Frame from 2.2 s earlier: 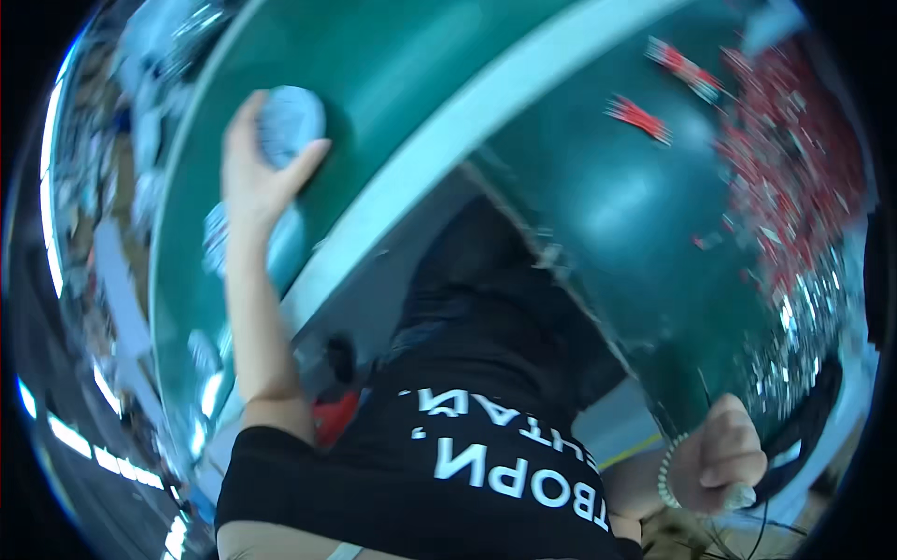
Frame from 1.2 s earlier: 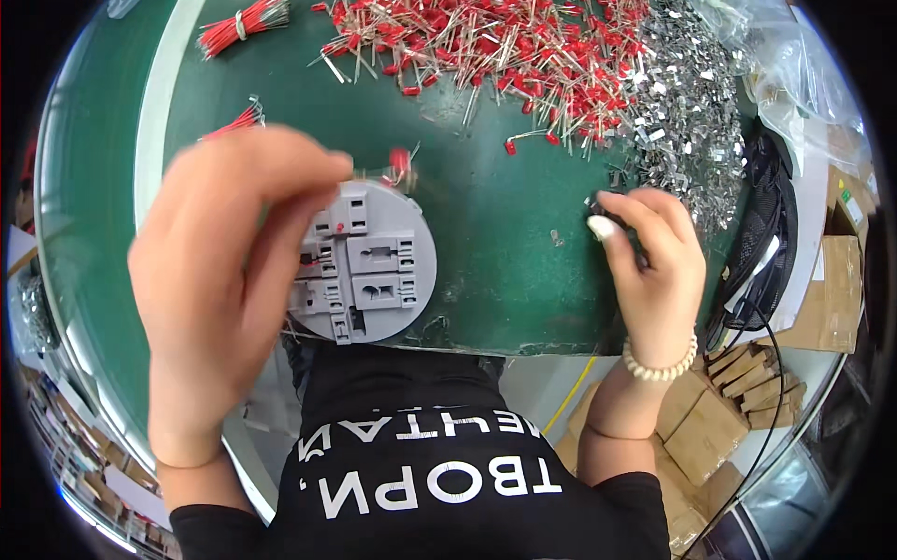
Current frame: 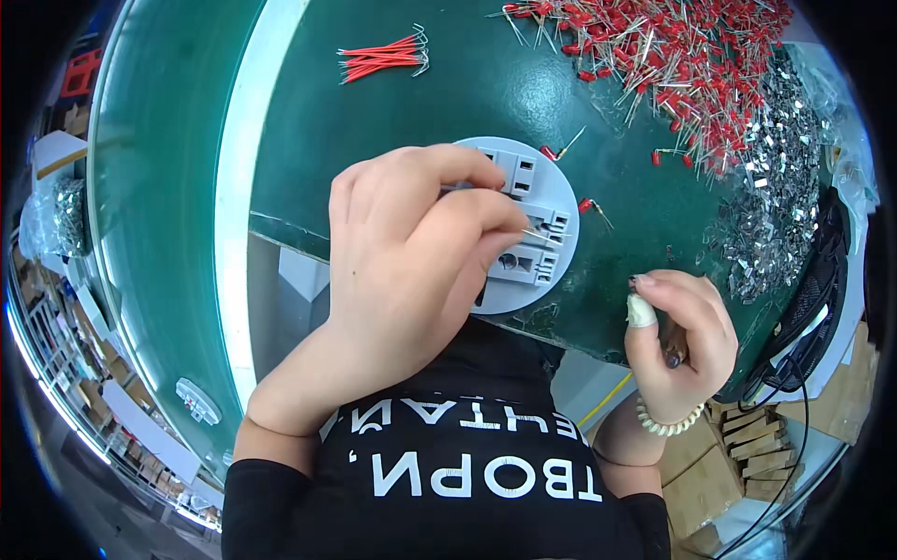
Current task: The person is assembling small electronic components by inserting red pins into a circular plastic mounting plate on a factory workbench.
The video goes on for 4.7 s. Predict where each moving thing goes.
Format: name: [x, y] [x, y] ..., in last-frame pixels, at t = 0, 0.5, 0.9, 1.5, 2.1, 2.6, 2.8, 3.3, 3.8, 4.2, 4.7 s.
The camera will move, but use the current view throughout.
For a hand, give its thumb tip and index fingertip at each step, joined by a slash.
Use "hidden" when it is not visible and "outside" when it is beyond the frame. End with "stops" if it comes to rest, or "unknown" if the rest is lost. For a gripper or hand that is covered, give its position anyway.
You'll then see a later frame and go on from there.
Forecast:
round grey plastic mounting plate: [493, 225] [496, 224] [511, 254] [513, 253] stops
small screwdriver with dark handle: [673, 350] [666, 365] [647, 358] [696, 332] [668, 354] [653, 353] [661, 350] [648, 328] [658, 330] [649, 333] [586, 356]
red LED with wire legs: [533, 232] [536, 228] [552, 269] [550, 269] [552, 267] [557, 273] [559, 273] [561, 275] [563, 275] [562, 275] hidden
small silver metal clip: hidden hidden [591, 300] [635, 260] [616, 269] [598, 278] [601, 291] [592, 282] [603, 287] [594, 287] [558, 279]
left hand: [487, 236]/[506, 229] [492, 235]/[509, 224] [493, 271]/[520, 257] [490, 267]/[516, 260] [497, 265]/[520, 257] [495, 274]/[521, 261] [499, 275]/[524, 261] [503, 280]/[524, 264] [505, 281]/[527, 266] [505, 280]/[527, 266] [498, 272]/[519, 260]
right hand: [636, 308]/[643, 284] [626, 311]/[634, 293] [615, 308]/[607, 287] [661, 298]/[667, 267] [635, 296]/[627, 271] [613, 307]/[604, 279] [619, 301]/[608, 277] [616, 303]/[598, 268] [617, 292]/[617, 283] [615, 298]/[612, 285] [602, 309]/[583, 281]

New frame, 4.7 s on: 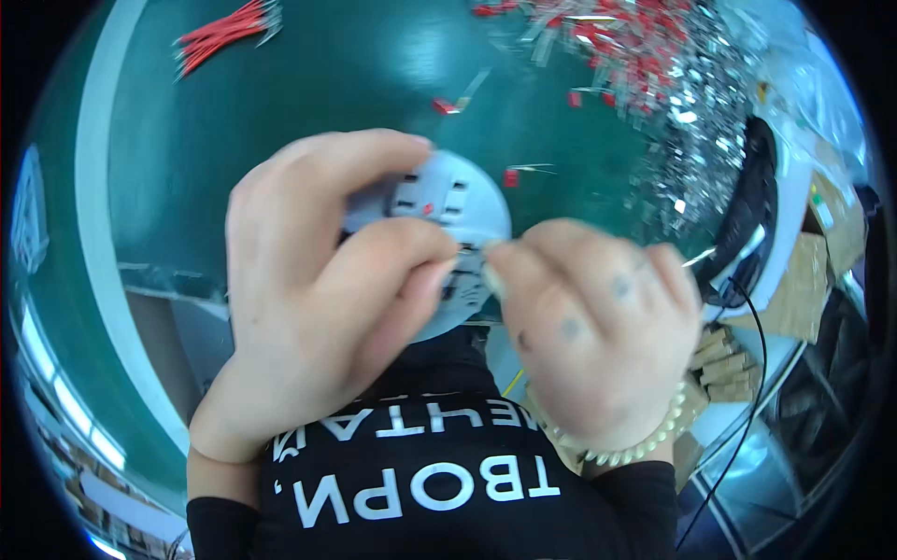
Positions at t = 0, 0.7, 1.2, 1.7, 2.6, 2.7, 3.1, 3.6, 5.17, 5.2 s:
round grey plastic mounting plate: [421, 245] [436, 253] [431, 240] [422, 240] [409, 247] [407, 249] [404, 276] [404, 273] [79, 414] [79, 414]
round grey plastic mounting plate: hidden hidden hidden hidden hidden hidden hidden hidden [150, 419] [211, 395]
small screwdriver with dark handle: [526, 340] [651, 286] [581, 340] [568, 338] [590, 348] [601, 343] [578, 346] [593, 346] [625, 324] [638, 323]
small silver metal clip: hidden hidden [522, 273] [514, 275] [505, 267] [514, 271] [502, 258] hidden hidden hidden
left hand: [401, 265]/[424, 249] [394, 260]/[417, 251] [417, 275]/[437, 255] [423, 273]/[440, 255] [431, 262]/[442, 257] [431, 264]/[443, 259] [432, 263]/[444, 257] [427, 267]/[442, 262] [214, 395]/[85, 358] [290, 381]/[167, 312]
right hand: [531, 282]/[505, 257] [600, 242]/[600, 204] [517, 295]/[532, 274] [509, 297]/[531, 281] [546, 288]/[540, 278] [548, 297]/[537, 271] [545, 296]/[524, 262] [728, 496]/[655, 466] [723, 463]/[681, 427] [728, 446]/[686, 412]

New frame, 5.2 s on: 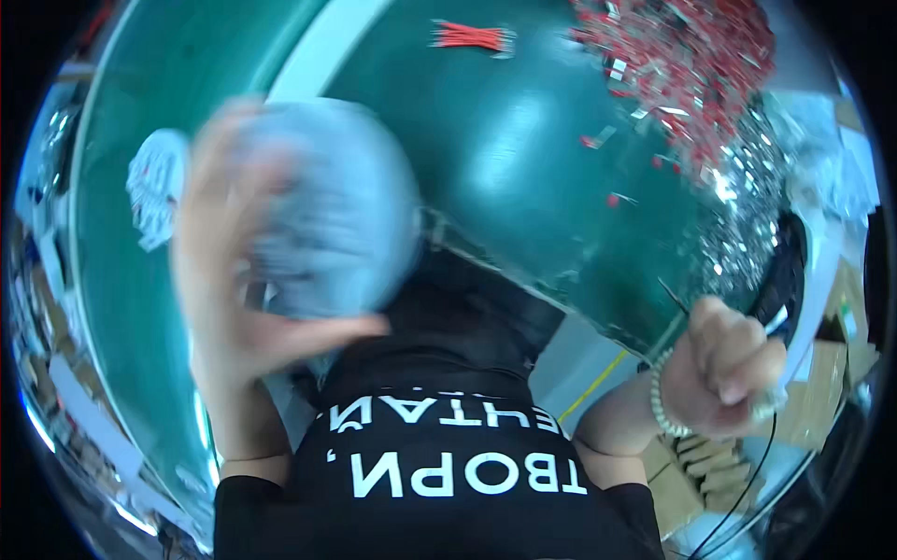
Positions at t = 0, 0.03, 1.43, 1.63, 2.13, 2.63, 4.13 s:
round grey plastic mounting plate: [320, 210] [419, 212] [602, 216] [602, 216] [567, 219] stops
small screwdriver with dark handle: [691, 315] [699, 316] [724, 252] [725, 295] [687, 339] [688, 314] [681, 302]
red LED with wire legs: [615, 199] [615, 199] hidden [687, 202] [605, 218] [608, 221] [614, 226]
left hand: [327, 276]/[233, 154] [410, 297]/[379, 161] [655, 195]/[681, 201] [616, 202]/[661, 199] [548, 220]/[580, 209] [553, 234]/[587, 218] [554, 230]/[584, 215]
right hand: [763, 433]/[725, 414] [766, 418]/[728, 402] [715, 231]/[720, 224] [704, 272]/[713, 259] [660, 310]/[669, 278] [648, 288]/[658, 243] [643, 265]/[647, 239]

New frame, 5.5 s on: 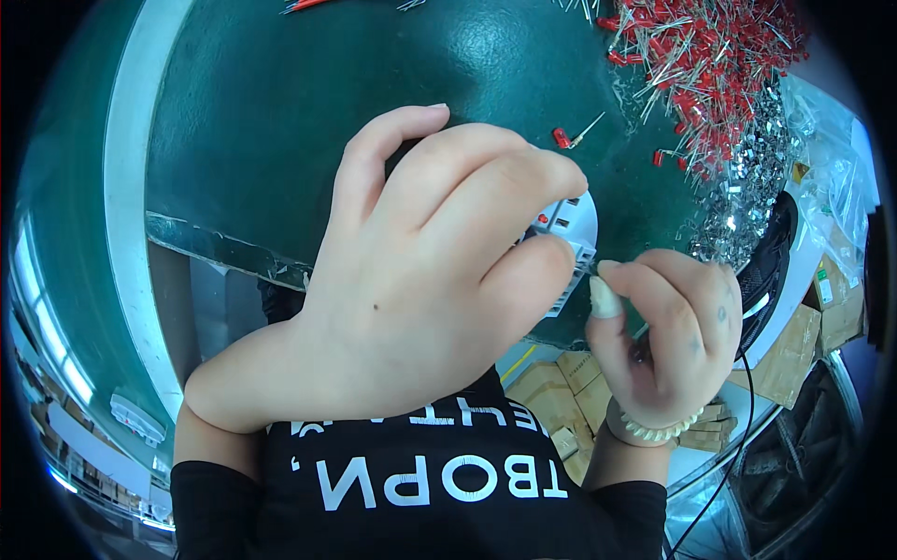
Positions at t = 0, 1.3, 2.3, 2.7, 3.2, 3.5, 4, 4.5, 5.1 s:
round grey plastic mounting plate: [514, 235] [538, 261] [537, 262] [538, 260] [538, 256] [542, 259] [537, 264] [537, 264] [515, 247]
small screwdriver with dark handle: [639, 351] [691, 289] [623, 359] [621, 373] [649, 359] [634, 363] [628, 347] [619, 326] [627, 295]
left hand: [501, 276]/[529, 262] [500, 269]/[537, 261] [504, 272]/[547, 266] [509, 271]/[547, 265] [522, 277]/[543, 272] [520, 275]/[544, 272] [520, 270]/[545, 266] [524, 303]/[551, 270] [503, 328]/[543, 269]
right hand: [612, 291]/[617, 267] [677, 236]/[685, 206] [568, 304]/[598, 287] [574, 321]/[601, 321] [605, 320]/[612, 296] [595, 312]/[604, 282] [601, 369]/[599, 348] [723, 495]/[645, 458] [771, 468]/[683, 420]

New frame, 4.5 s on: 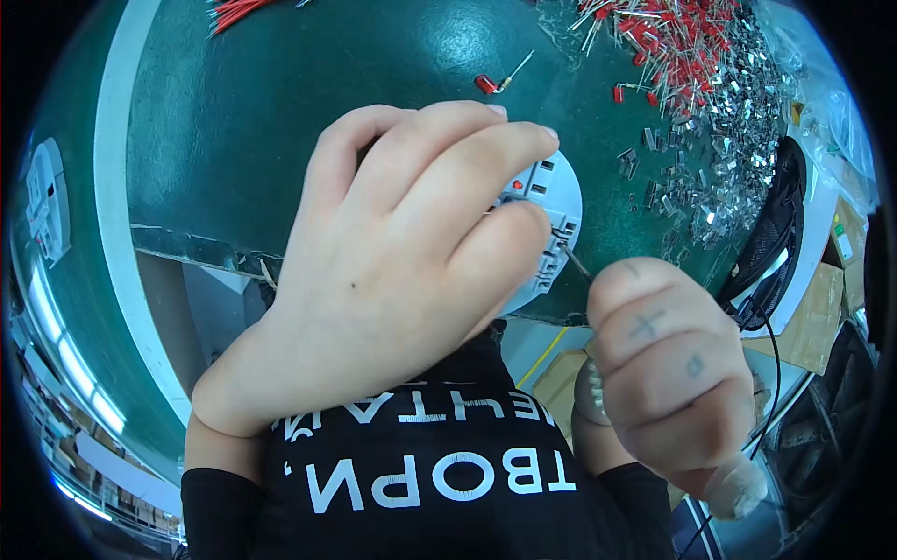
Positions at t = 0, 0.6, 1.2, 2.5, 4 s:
round grey plastic mounting plate: [499, 227] [478, 214] [163, 474] stops
small screwdriver with dark handle: [596, 283] [594, 241] [647, 323] [653, 216] [641, 327]
left hand: [496, 274]/[514, 230] [484, 306]/[507, 232] [118, 300]/[48, 310] [460, 171]/[518, 154] [445, 272]/[483, 216]
right hand: [745, 493]/[646, 446] [807, 454]/[690, 395] [775, 430]/[726, 403] [637, 181]/[633, 159] [585, 274]/[593, 250]

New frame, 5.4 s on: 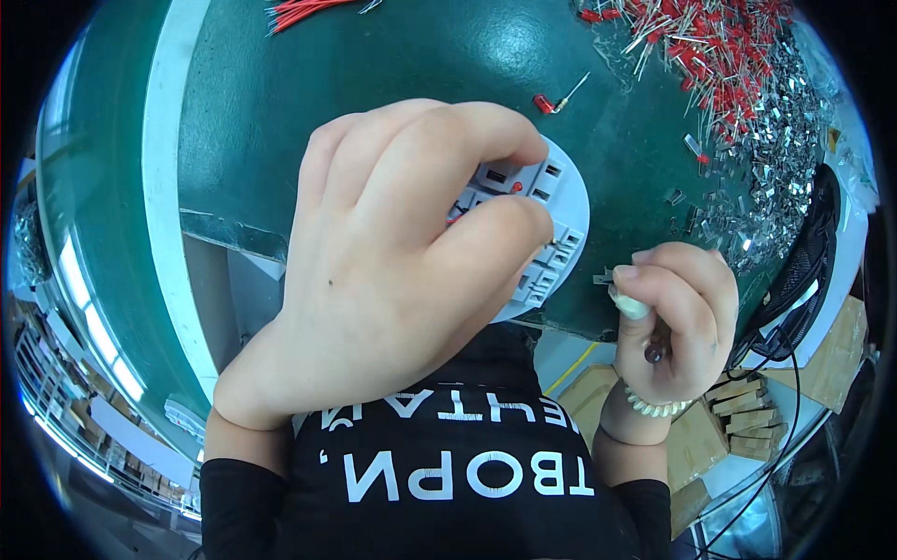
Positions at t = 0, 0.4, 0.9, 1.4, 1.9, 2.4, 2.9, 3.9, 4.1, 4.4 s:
round grey plastic mounting plate: [496, 228] [496, 225] [497, 218] [497, 218] [497, 218] [497, 218] [503, 214] stops
small screwdriver with dark handle: [656, 347] [662, 374] [662, 403] [650, 415] [675, 344] [696, 344] [665, 353] [651, 336] [648, 338] [614, 331]
red LED with wire legs: [554, 245] hidden hidden hidden [555, 402] [549, 234] [556, 235] [570, 243] [570, 243] hidden
small silver metal clip: [603, 277] [595, 300] [603, 346] [579, 370] [546, 447] [625, 399] [612, 286] [598, 255] [595, 256] hidden
left hand: [485, 246]/[520, 227] [511, 261]/[533, 239] [551, 287]/[574, 269] [551, 348]/[585, 340] [524, 401]/[540, 375] [472, 232]/[510, 226] [482, 239]/[521, 225] [490, 244]/[525, 238] stops
right hand: [611, 279]/[615, 272] [606, 299]/[611, 293] [605, 332]/[616, 334] [571, 360]/[589, 364] [565, 420]/[559, 444] [610, 377]/[640, 388] [621, 289]/[629, 282] [625, 275]/[625, 258] [629, 277]/[620, 259] [609, 276]/[604, 245]

